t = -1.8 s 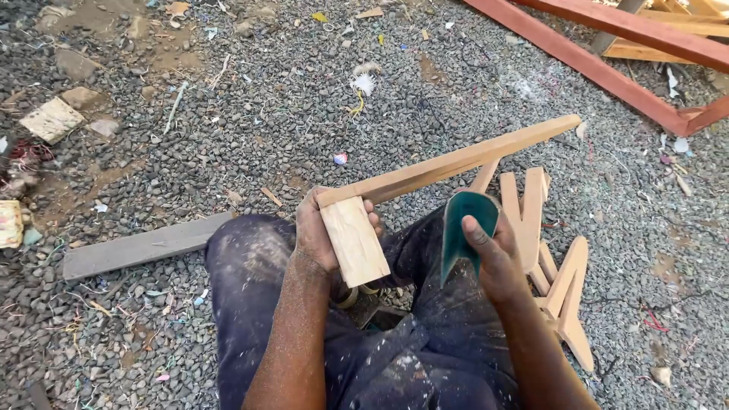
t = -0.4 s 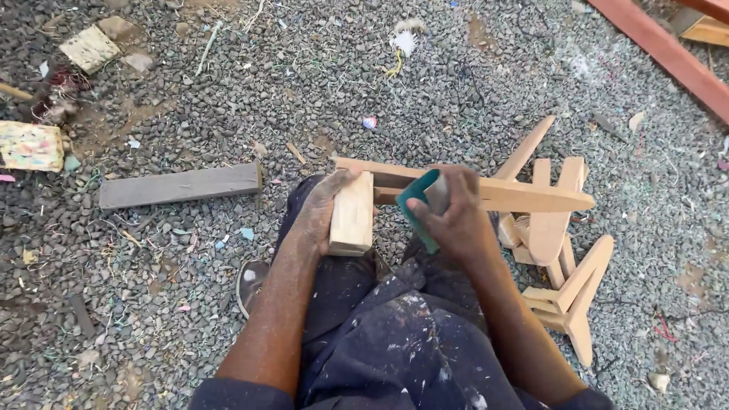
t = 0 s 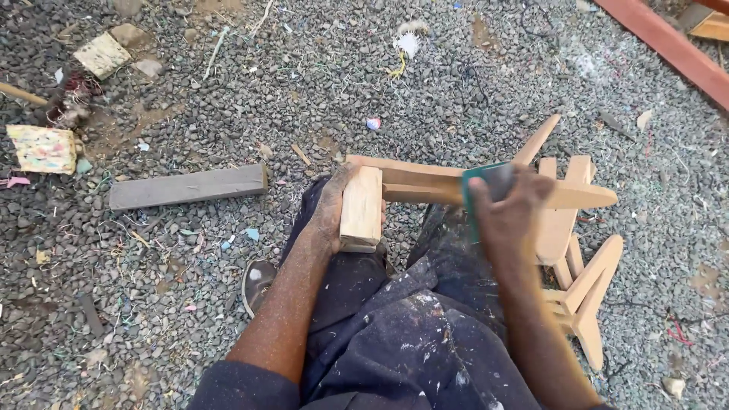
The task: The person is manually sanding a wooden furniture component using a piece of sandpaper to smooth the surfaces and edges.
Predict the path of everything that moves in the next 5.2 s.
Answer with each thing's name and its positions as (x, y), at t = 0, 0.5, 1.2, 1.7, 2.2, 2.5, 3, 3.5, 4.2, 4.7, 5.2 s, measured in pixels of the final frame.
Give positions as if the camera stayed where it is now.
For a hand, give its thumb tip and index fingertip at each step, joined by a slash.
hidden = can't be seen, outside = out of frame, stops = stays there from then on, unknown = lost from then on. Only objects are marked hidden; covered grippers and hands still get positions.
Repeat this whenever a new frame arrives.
Y-shaped wooden furniture part with end blocks: (450, 182) (428, 189) (411, 221) (444, 228) (453, 206) (453, 184) (472, 181) (496, 192) (492, 190) stops
folded green-backed sandpaper: (485, 191) (453, 170) (439, 221) (477, 232) (491, 207) (487, 178) (497, 158) (435, 211) (430, 212) (431, 223) (431, 222)
left hand: (353, 160)/(379, 187) (362, 164)/(378, 178) (378, 235)/(373, 189) (380, 232)/(376, 192) (400, 177)/(392, 183) (417, 186)/(389, 161) (392, 201)/(368, 145) (387, 194)/(369, 145) (368, 162)/(367, 149) (360, 160)/(371, 181) (359, 154)/(370, 184)
right hand: (468, 185)/(504, 171) (441, 174)/(470, 131) (428, 224)/(444, 193) (466, 237)/(485, 203) (482, 206)/(501, 178) (481, 181)/(500, 152) (495, 165)/(510, 134) (436, 202)/(443, 175) (411, 215)/(413, 193) (428, 196)/(412, 200) (427, 197)/(414, 199)

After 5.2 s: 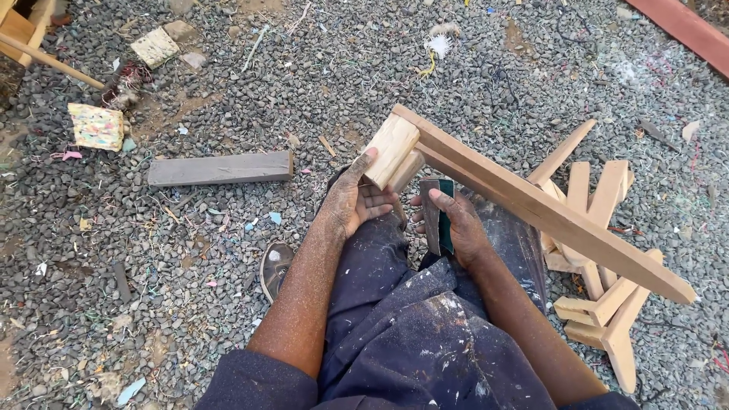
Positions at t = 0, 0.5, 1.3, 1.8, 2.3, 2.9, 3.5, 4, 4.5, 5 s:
Y-shaped wooden furniture part with end blocks: (501, 184) (504, 182) (506, 182) (511, 185) (516, 183) (515, 177) (519, 183) (521, 184) (521, 183) (524, 176)
folded green-backed sandpaper: (437, 215) (436, 213) (437, 199) (423, 170) (433, 188) (425, 197) (415, 195) (432, 204) stops
left hand: (372, 146)/(382, 177) (377, 149)/(376, 148) (386, 162)/(390, 165) (383, 136)/(392, 160) (401, 145)/(403, 157) (394, 145)/(396, 149) (398, 146)/(392, 151) (395, 147)/(390, 150) (400, 146)/(397, 146) (391, 150)/(412, 169)
right hand: (435, 189)/(423, 193) (444, 198)/(430, 177) (416, 198)/(441, 163) (392, 174)/(445, 130) (393, 217)/(444, 150) (398, 209)/(414, 181) (403, 191)/(398, 184) (417, 202)/(423, 183) (419, 201)/(423, 174) (423, 206)/(426, 175)

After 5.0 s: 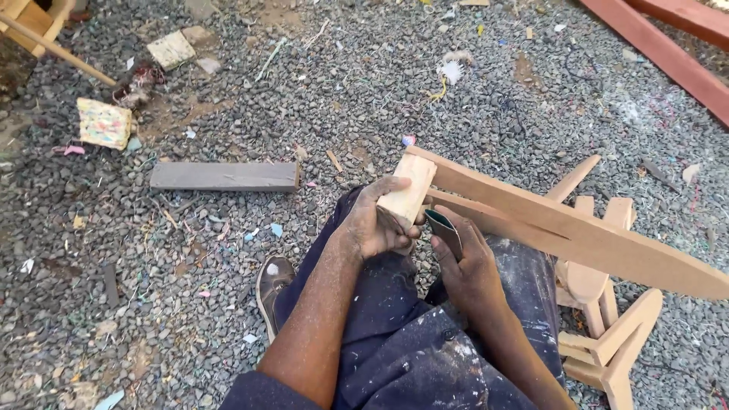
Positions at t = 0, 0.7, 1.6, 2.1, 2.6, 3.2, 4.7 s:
folded green-backed sandpaper: (444, 232) (428, 254) (437, 254) (415, 247) (400, 252) (401, 254) (403, 264)
left hand: (405, 180)/(422, 200) (404, 177)/(411, 202) (401, 189)/(403, 217) (400, 188)/(399, 158) (438, 178)/(416, 155) (429, 173)/(413, 155) (416, 171)/(412, 147)
right hand: (432, 238)/(437, 207) (424, 264)/(401, 219) (447, 220)/(435, 222) (439, 202)/(409, 208) (419, 201)/(394, 203) (433, 213)/(393, 207) (432, 231)/(397, 220)

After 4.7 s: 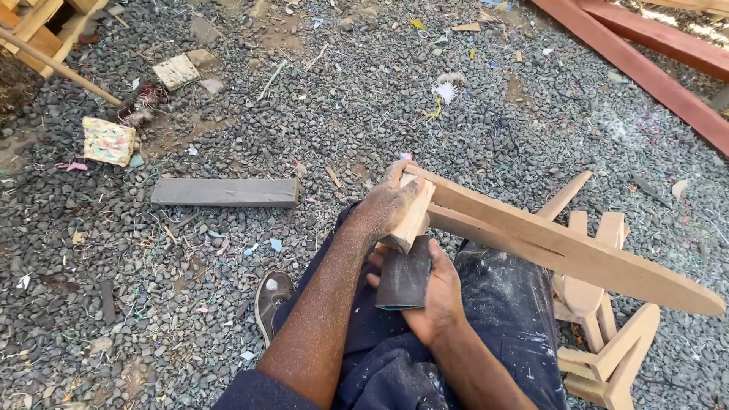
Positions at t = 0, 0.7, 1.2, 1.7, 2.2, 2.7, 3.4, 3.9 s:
folded green-backed sandpaper: (404, 274) (406, 270) (426, 236) (418, 244) (428, 233) (412, 253) (412, 251) (417, 239)
left hand: (415, 184)/(411, 160) (426, 181)/(420, 172) (425, 182)/(419, 171) (427, 182)/(421, 173) (431, 183)/(422, 174) (431, 181)/(424, 170) (414, 183)/(413, 162) (418, 179)/(418, 171)
right hand: (432, 241)/(398, 232) (431, 233)/(408, 220) (454, 215)/(420, 202) (441, 220)/(412, 216) (452, 208)/(414, 204) (441, 221)/(402, 215) (443, 212)/(399, 214) (432, 203)/(414, 202)

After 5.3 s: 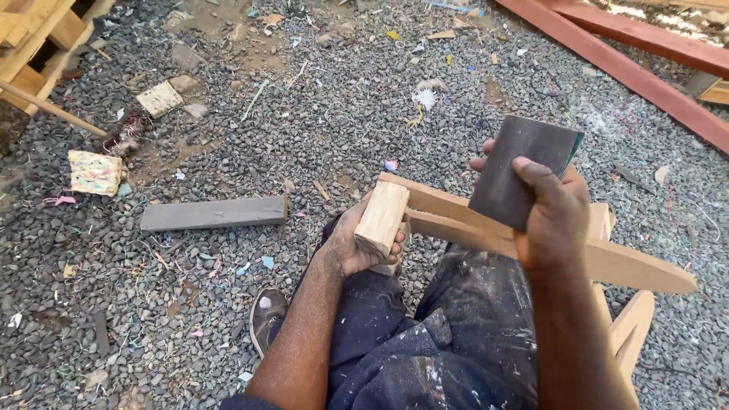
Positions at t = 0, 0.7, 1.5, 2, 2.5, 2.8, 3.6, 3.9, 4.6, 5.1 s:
Y-shaped wooden furniture part with end blocks: (484, 224) (552, 250) (454, 215) (507, 224) (489, 221) (483, 223) (496, 230) (488, 227) (489, 230) (512, 239)
folded green-backed sandpaper: (524, 171) (482, 221) (495, 237) (446, 264) (440, 259) (430, 263) (430, 263) (435, 260) (430, 258) (437, 221)
left hand: (368, 185)/(406, 214) (397, 201)/(408, 210) (415, 219)/(417, 208) (423, 213)/(416, 206) (391, 186)/(408, 209) (374, 195)/(399, 212) (410, 212)/(407, 216) (395, 202)/(408, 210) (400, 208)/(405, 203) (396, 199)/(406, 206)
right hand: (522, 161)/(519, 147) (469, 214)/(480, 221) (473, 223)/(483, 209) (436, 240)/(449, 220) (422, 239)/(448, 218) (405, 249)/(439, 227) (405, 252)/(435, 227) (412, 244)/(445, 217) (406, 240)/(438, 214) (407, 210)/(442, 187)

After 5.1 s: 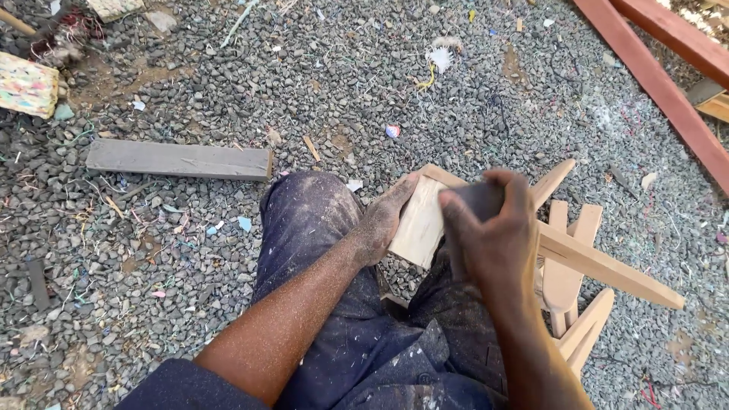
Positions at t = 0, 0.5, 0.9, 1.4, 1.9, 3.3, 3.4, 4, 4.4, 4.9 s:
Y-shaped wooden furniture part with end blocks: (543, 239) (525, 226) (535, 235) (522, 222) (523, 226) (522, 223) (527, 223) (526, 225) (524, 227) (519, 225)
folded green-backed sandpaper: (473, 212) (430, 226) (459, 213) (444, 238) (448, 198) (424, 227) (429, 222) (420, 214) (414, 219) (405, 235)
left hand: (419, 172)/(423, 180) (405, 174)/(423, 196) (404, 175)/(414, 188) (406, 166)/(418, 186) (408, 168)/(417, 187) (402, 162)/(413, 189) (397, 161)/(416, 189) (394, 166)/(416, 194) (391, 172)/(414, 195) (393, 168)/(410, 187)
right hand: (441, 194)/(484, 171) (405, 230)/(433, 194) (428, 205)/(462, 183) (415, 222)/(449, 204) (429, 181)/(458, 169) (414, 256)/(424, 204) (430, 253)/(426, 203) (452, 237)/(414, 214) (448, 237)/(406, 216) (435, 245)/(402, 230)

